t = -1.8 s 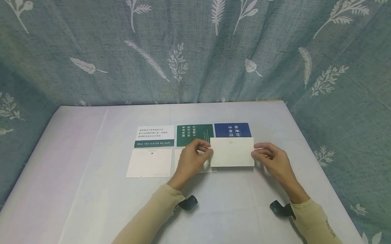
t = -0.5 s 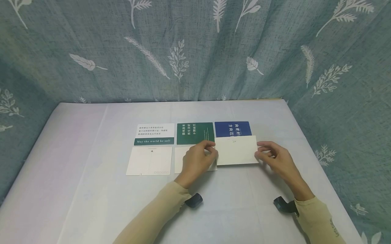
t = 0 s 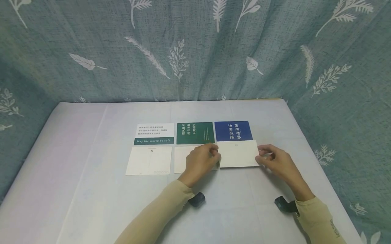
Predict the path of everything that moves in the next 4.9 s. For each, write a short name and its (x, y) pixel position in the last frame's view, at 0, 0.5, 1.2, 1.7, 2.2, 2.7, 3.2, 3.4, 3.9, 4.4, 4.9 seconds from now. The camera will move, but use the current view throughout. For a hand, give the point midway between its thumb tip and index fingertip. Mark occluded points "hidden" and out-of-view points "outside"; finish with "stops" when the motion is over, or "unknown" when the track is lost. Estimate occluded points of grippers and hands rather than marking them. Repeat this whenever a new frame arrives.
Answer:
left hand: (212, 151) (213, 154) (214, 152) (206, 151) (159, 143) (132, 138) (131, 136) (132, 135) (134, 135) stops
right hand: (252, 153) (252, 155) (252, 156) (251, 146) (230, 145) (201, 142) (173, 142) (170, 138) (165, 139) (164, 142) (165, 137)

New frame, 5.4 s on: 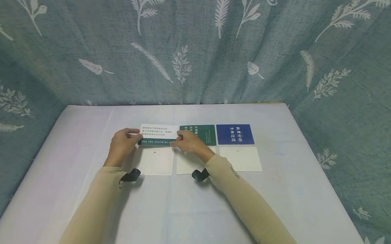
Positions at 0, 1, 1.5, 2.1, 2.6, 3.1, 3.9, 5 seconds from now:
white postcard with teal stripe: (159, 135) (161, 136) (171, 147) (175, 154) stops
left hand: (136, 133) (136, 135) (145, 149) (150, 157) (151, 160) (152, 160) (153, 158) (150, 157)
right hand: (170, 137) (178, 133) (187, 142) (192, 150) (193, 152) (195, 151) stops

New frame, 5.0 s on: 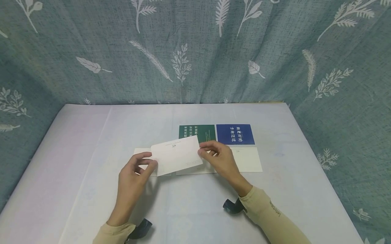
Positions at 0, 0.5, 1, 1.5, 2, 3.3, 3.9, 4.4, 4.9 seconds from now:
white postcard with teal stripe: (176, 155) (175, 156) (166, 148) (159, 133) (157, 129) (157, 135) stops
left hand: (149, 158) (147, 157) (138, 146) (132, 131) (134, 127) (135, 134) (149, 132) (170, 133) (177, 136)
right hand: (195, 149) (193, 151) (185, 145) (176, 132) (171, 129) (171, 136) (189, 130) (205, 132) (208, 135)

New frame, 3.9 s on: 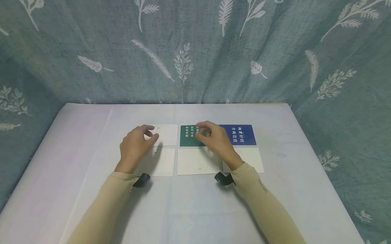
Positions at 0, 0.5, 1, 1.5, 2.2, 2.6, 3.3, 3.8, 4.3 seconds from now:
left hand: (151, 131) (171, 133) (178, 136) (178, 136) (179, 136) (177, 133) (175, 132) (176, 134) (176, 138)
right hand: (191, 130) (207, 133) (210, 135) (209, 135) (209, 134) (210, 135) (212, 130) (214, 131) (213, 135)

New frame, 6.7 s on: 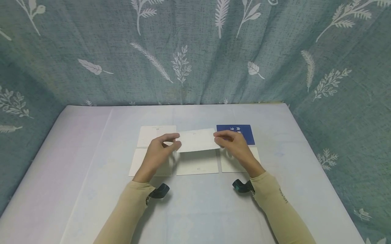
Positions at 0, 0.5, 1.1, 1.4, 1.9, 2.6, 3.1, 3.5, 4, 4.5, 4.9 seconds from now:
green postcard with white back: (197, 140) (197, 140) (196, 139) (197, 139) (197, 138) (196, 130) (196, 131) (197, 133) stops
left hand: (175, 139) (175, 138) (171, 133) (172, 136) (172, 136) (171, 129) (174, 129) (175, 132) (175, 135) (175, 140) (175, 140)

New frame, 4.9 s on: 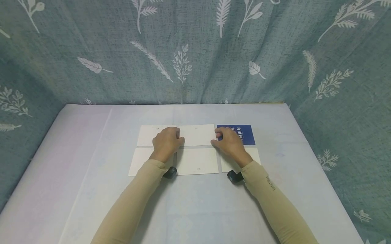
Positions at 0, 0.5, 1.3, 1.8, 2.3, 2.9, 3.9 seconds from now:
left hand: (175, 140) (177, 130) (214, 135) (215, 141) (218, 141) (216, 132) (214, 130)
right hand: (208, 136) (217, 132) (245, 135) (247, 136) (245, 135) (246, 134) (249, 127)

